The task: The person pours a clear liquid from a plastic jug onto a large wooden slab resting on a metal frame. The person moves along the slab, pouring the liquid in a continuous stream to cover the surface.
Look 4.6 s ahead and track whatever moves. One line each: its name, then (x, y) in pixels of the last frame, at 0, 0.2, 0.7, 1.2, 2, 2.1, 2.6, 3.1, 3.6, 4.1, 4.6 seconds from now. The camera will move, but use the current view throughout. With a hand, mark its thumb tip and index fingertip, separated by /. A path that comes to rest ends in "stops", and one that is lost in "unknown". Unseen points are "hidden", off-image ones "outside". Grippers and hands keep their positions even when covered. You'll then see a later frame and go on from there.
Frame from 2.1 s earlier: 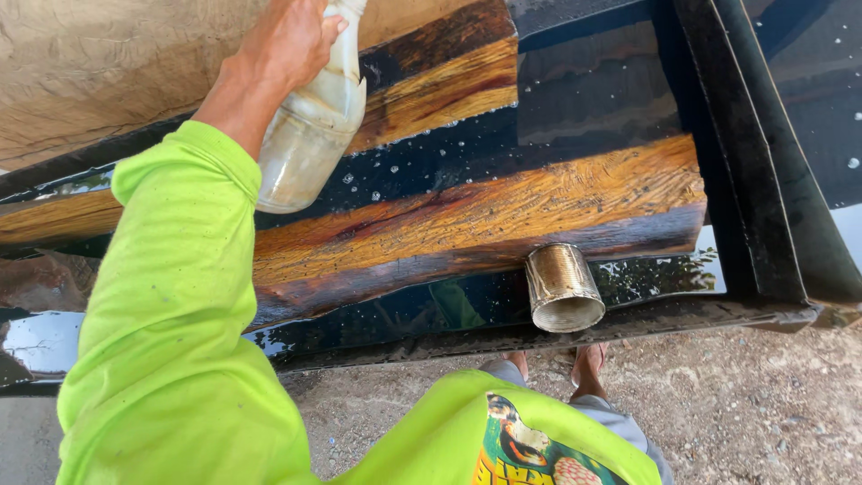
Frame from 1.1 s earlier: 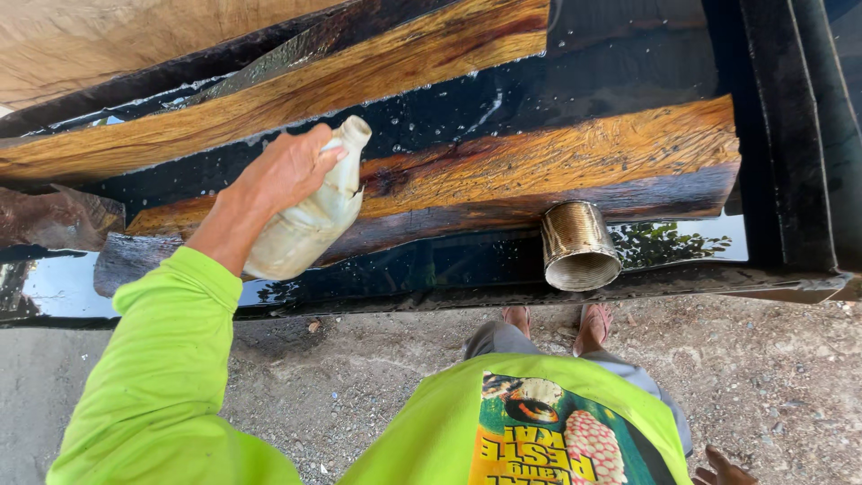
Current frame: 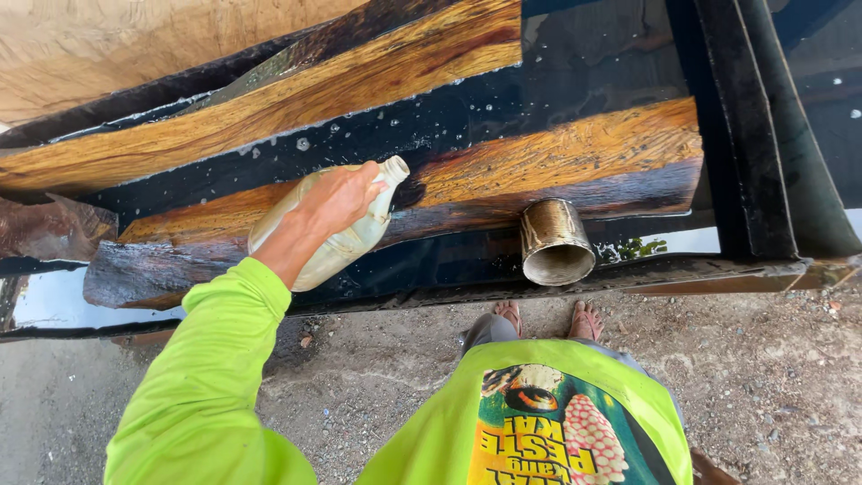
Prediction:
translucent plastic jug: (327, 232) (353, 225) (421, 206) (493, 175) (602, 138) (612, 137) (632, 120) (598, 102) outside outside (794, 10)
left hand: (383, 186)/(365, 185) (412, 181)/(390, 179) (498, 171)/(473, 166) (587, 158)/(562, 151) (723, 135)/(704, 122) (735, 137)/(714, 123) (753, 130)/(740, 119) (714, 134)/(709, 123) outside/(853, 144) (859, 84)/(851, 77) (817, 98)/(798, 89)
right hand: (682, 428)/(656, 437) (688, 440)/(664, 451) (702, 450)/(683, 460) (695, 456)/(683, 468) (710, 460)/(695, 471) (713, 463)/(698, 472) (723, 464)/(707, 469) (840, 388)/(838, 389) (854, 197)/outside (852, 110)/outside (797, 130)/(814, 125)

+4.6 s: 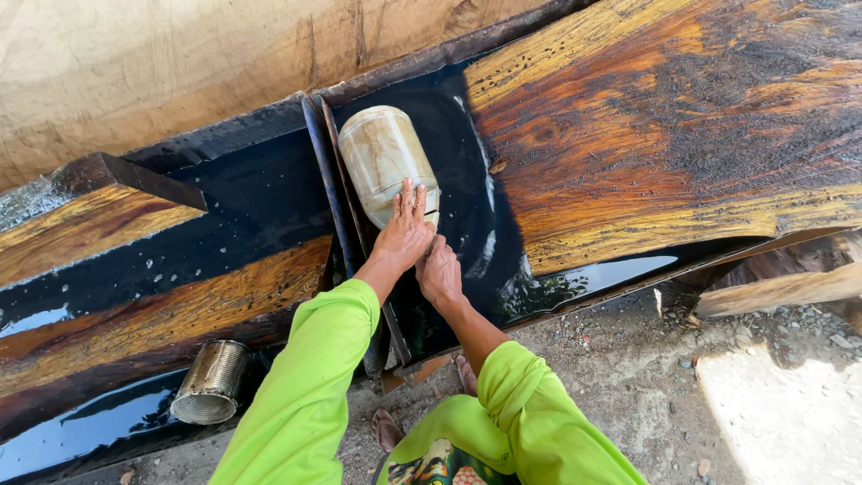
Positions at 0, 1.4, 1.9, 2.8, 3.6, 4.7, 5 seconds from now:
translucent plastic jug: (391, 170) (394, 185) (418, 189) (439, 147) (295, 161) (221, 289) (199, 286)
left hand: (426, 227)/(418, 219) (423, 239)/(422, 233) (433, 164)/(434, 151) (512, 64)/(491, 88) outside outside outside
right hand: (420, 251)/(433, 245) (417, 259)/(438, 250) (452, 180)/(475, 150) (456, 138)/(475, 135) (275, 66)/(282, 87) (148, 262)/(179, 245) (114, 261)/(144, 240)

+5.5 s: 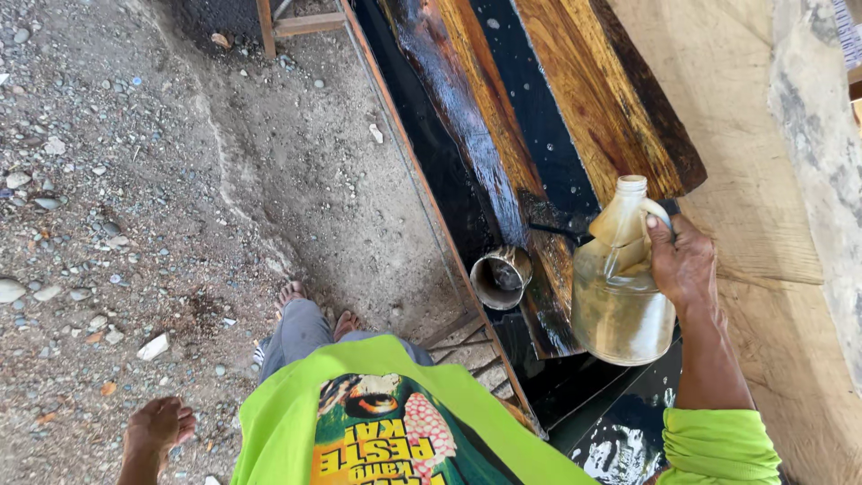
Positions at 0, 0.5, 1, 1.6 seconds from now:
translucent plastic jug: (624, 279) (606, 237) (589, 201) (584, 169)
left hand: (181, 397)/(186, 395) (151, 342)/(159, 343) (100, 298)/(112, 302) (105, 289)/(117, 296)
right hand: (650, 221)/(656, 230) (632, 173)/(645, 198) (618, 133)/(631, 158) (613, 97)/(627, 125)

